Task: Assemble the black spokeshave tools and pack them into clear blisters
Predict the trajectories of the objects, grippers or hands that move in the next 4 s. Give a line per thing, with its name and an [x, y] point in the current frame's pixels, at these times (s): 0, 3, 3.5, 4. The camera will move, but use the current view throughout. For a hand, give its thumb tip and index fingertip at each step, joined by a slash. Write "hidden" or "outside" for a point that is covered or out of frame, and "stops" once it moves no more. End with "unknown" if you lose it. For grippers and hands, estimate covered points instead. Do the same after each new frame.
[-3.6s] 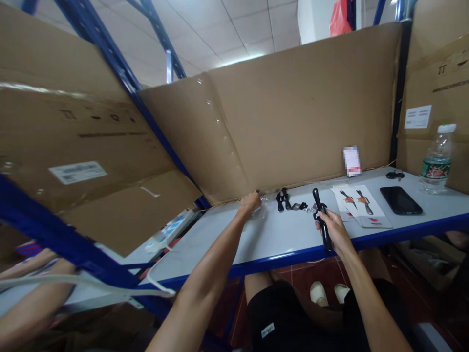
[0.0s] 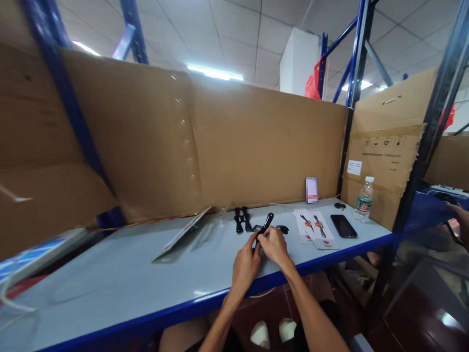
black spokeshave: [260, 233] [257, 230] [262, 218] [262, 219]
right hand: [261, 235]/[261, 238] [253, 233]/[249, 232] [262, 221]/[259, 218] [262, 218]/[262, 215]

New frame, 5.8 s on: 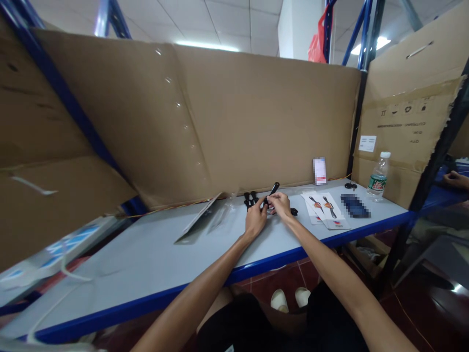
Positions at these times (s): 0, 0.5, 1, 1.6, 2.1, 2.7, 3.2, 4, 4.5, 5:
right hand: [268, 198]/[269, 196] [268, 199]/[268, 197] [268, 200]/[266, 198] [268, 201]/[268, 198] [268, 202]/[270, 197] [267, 199]/[272, 197] [267, 198]/[269, 198] [269, 198]/[268, 197] [286, 206]/[284, 205] [266, 195]/[270, 200]

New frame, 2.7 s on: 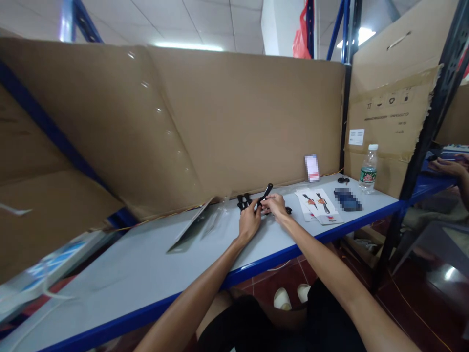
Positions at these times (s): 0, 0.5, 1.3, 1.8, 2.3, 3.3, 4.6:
left hand: [260, 206]/[262, 197] [259, 207]/[260, 197] [262, 204]/[265, 196] [262, 204]/[265, 197] [263, 200]/[265, 194] [254, 198]/[254, 205] [262, 202]/[262, 207]
right hand: [260, 199]/[265, 197] [260, 199]/[261, 198] [262, 199]/[261, 198] [280, 205]/[278, 204] [258, 196]/[263, 201] [284, 193]/[284, 195] [261, 201]/[264, 203]

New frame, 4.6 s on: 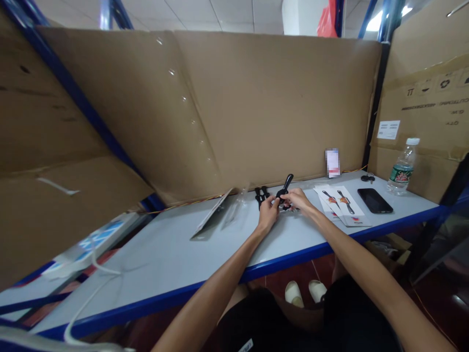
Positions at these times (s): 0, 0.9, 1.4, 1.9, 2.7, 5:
black spokeshave: [282, 194] [274, 200] [260, 189] [253, 197] [259, 199] [252, 202]
printed white packaging card: [213, 214] [213, 214] [213, 214] [213, 214] [213, 214] [245, 182]
small spokeshave blade: hidden [283, 195] [297, 175] [305, 183] [304, 194] hidden
left hand: [282, 197]/[280, 202] [282, 201]/[283, 200] [268, 196]/[270, 195] [251, 201]/[251, 203] [255, 205]/[254, 206] [243, 177]/[248, 171]
right hand: [280, 197]/[283, 198] [281, 195]/[281, 192] [298, 175]/[298, 172] [305, 186]/[303, 183] [307, 195]/[303, 195] [275, 188]/[272, 198]

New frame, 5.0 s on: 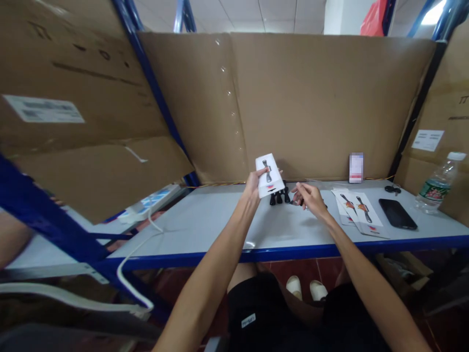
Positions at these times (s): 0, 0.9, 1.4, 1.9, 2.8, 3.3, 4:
printed white packaging card: [269, 175] [289, 212] [292, 221] [295, 220] [285, 203] [359, 236] [357, 206]
left hand: [268, 170]/[273, 165] [275, 193]/[291, 189] [276, 200]/[290, 193] [281, 201]/[295, 193] [266, 187]/[280, 182] [264, 187]/[275, 186] [277, 190]/[286, 187]
right hand: [296, 184]/[291, 193] [295, 234]/[289, 241] [308, 240]/[298, 248] [310, 241]/[302, 250] [309, 216]/[297, 217] [427, 276]/[422, 276] [379, 225]/[367, 220]

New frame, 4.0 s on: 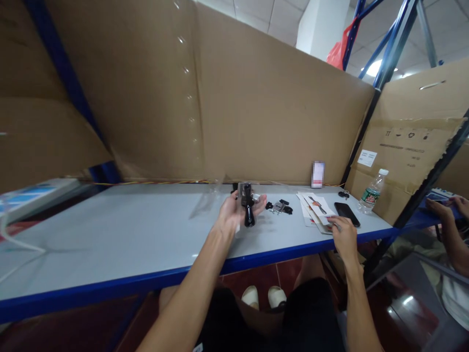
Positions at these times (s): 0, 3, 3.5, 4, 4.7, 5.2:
black spokeshave: [248, 203] [300, 201] [297, 199] [297, 201] [298, 202] [287, 202]
clear plastic blister: [248, 195] [276, 200] [254, 158] [197, 191] [206, 191] [209, 199]
left hand: [243, 192]/[253, 189] [281, 190]/[282, 189] [247, 165]/[249, 164] [197, 188]/[199, 185] [220, 194]/[214, 187] [278, 199]/[277, 201]
right hand: [336, 225]/[327, 221] [303, 191]/[300, 193] [297, 189]/[294, 192] unknown

